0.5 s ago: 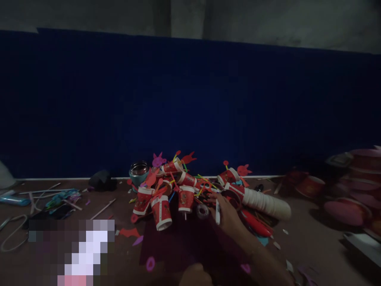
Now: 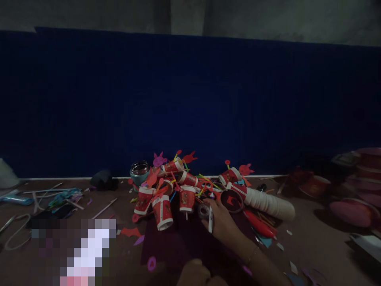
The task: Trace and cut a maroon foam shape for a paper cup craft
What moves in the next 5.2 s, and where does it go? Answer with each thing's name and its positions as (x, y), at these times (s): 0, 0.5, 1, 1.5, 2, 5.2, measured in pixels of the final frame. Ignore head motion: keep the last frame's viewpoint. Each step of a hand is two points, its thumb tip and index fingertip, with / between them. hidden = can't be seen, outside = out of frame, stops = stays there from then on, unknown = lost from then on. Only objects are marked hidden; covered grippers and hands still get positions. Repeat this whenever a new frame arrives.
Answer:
white marker pen: (210, 220) (219, 209) (218, 200) (198, 189) (214, 214) (202, 206)
right hand: (208, 220)/(204, 202) (214, 207)/(212, 195) (219, 200)/(213, 187) (201, 190)/(198, 182) (203, 215)/(200, 196) (207, 203)/(203, 194)

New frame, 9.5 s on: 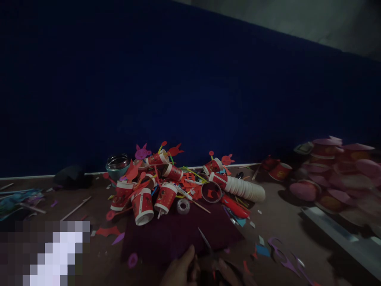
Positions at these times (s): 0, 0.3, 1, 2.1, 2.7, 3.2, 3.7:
black-handled scissors: hidden hidden (222, 234) (210, 221) (206, 223) (206, 227) (208, 233)
maroon foam sheet: (179, 237) (179, 237) (176, 237) hidden hidden (168, 239) (169, 240)
left hand: (194, 241)/(194, 271) (199, 250)/(197, 266) (193, 244)/(194, 279) unknown

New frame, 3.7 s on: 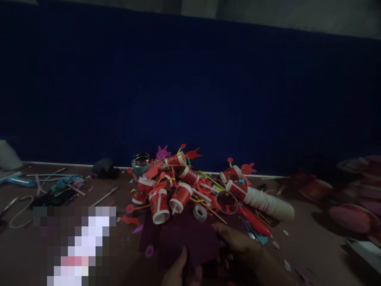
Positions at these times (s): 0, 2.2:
black-handled scissors: (224, 242) (210, 200)
maroon foam sheet: (183, 240) (184, 216)
left hand: (190, 242)/(191, 261) (191, 217)/(186, 214)
right hand: (207, 236)/(206, 247) (199, 211)/(203, 196)

